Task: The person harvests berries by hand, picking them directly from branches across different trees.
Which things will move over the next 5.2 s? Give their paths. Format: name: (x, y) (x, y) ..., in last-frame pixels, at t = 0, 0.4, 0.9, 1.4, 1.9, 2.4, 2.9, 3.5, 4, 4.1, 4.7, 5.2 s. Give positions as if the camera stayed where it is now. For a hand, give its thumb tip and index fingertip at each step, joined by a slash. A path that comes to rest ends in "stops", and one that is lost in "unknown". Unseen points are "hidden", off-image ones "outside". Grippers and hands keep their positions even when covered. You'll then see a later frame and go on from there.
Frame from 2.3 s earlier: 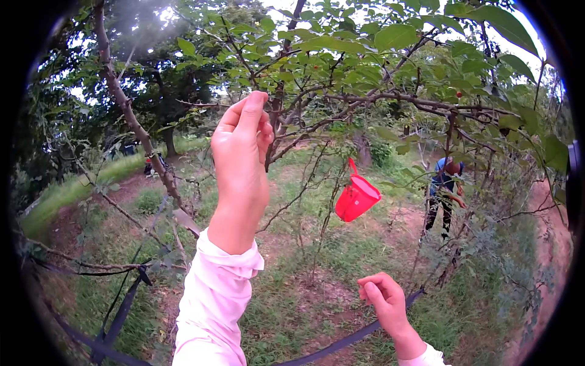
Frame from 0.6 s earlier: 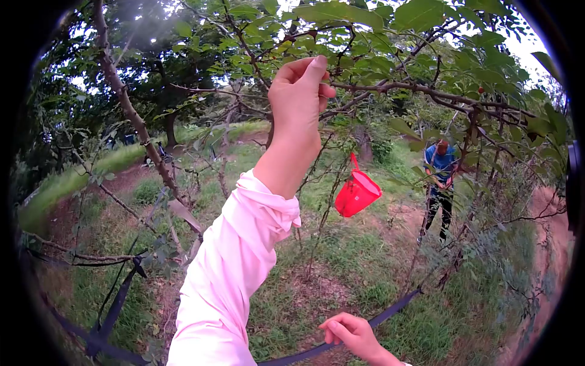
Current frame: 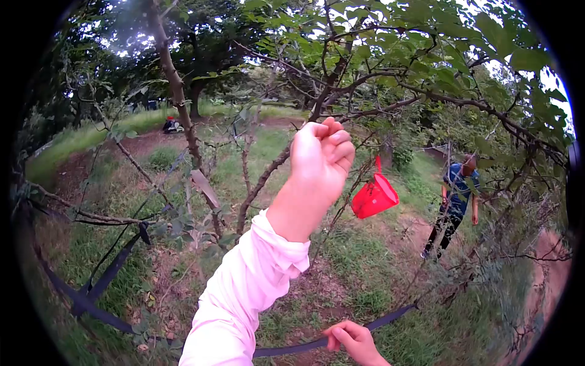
small red berry cluster with leaves: hidden hidden hidden (332, 45) (340, 42) (339, 42) (342, 42) (330, 44) (311, 38) (309, 37) (303, 42) (300, 62)
left hand: (325, 121)/(329, 120) (272, 99)/(282, 96) (245, 52)/(253, 48) (312, 41)/(318, 42) (326, 41)/(329, 38) (332, 47)/(325, 37) (339, 50)/(334, 42) (330, 45)/(324, 42) (306, 39)/(306, 34) (303, 37)/(302, 33) (303, 44)/(299, 41) (292, 66)/(296, 61)
right hand: (336, 329)/(328, 333) (334, 333)/(326, 337) (342, 334)/(333, 337) (351, 331)/(343, 334) (354, 330)/(345, 333) (356, 331)/(347, 333) (357, 328)/(348, 330) (356, 325)/(348, 327) (356, 324)/(348, 327) (356, 324)/(348, 327) (357, 328)/(348, 330) (356, 333)/(346, 337)

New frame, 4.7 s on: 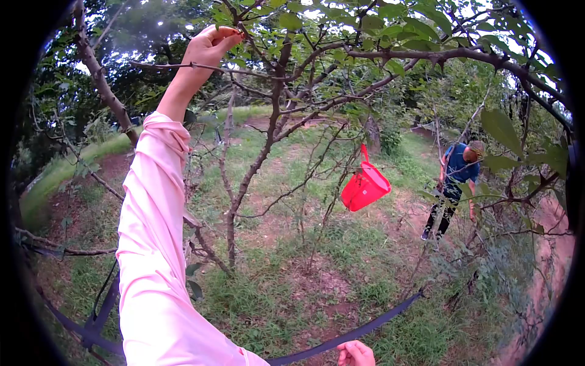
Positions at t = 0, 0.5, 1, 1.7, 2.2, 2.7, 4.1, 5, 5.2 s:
small red berry cluster with leaves: (239, 34) (239, 58) (226, 57) (232, 55) (241, 53) (226, 56) hidden hidden hidden
left hand: (238, 37)/(237, 34) (229, 65)/(235, 58) (223, 62)/(222, 64) (232, 61)/(235, 61) (239, 59)/(243, 59) (221, 63)/(227, 59) (248, 20)/(258, 23) (257, 21)/(270, 28) (258, 27)/(272, 28)

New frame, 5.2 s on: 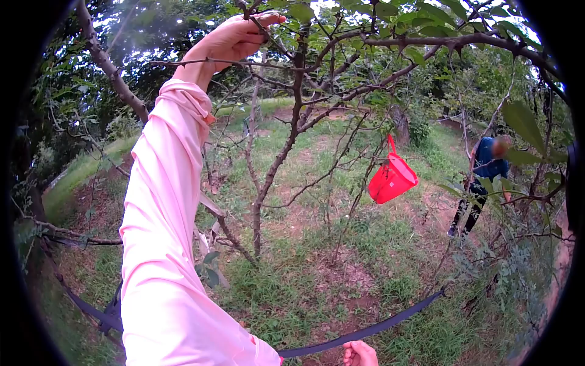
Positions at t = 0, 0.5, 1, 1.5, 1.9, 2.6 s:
small red berry sprig: (282, 18) (259, 28) (244, 35) (193, 38) (185, 45) hidden
left hand: (265, 19)/(280, 19) (256, 30)/(266, 29) (247, 29)/(247, 39) (190, 36)/(192, 36) (181, 48)/(185, 45) (117, 162)/(123, 168)
right hand: (357, 343)/(348, 345) (357, 343)/(348, 345) (354, 343)/(345, 345) (344, 348)/(335, 350) (342, 352)/(333, 354) (347, 322)/(339, 326)

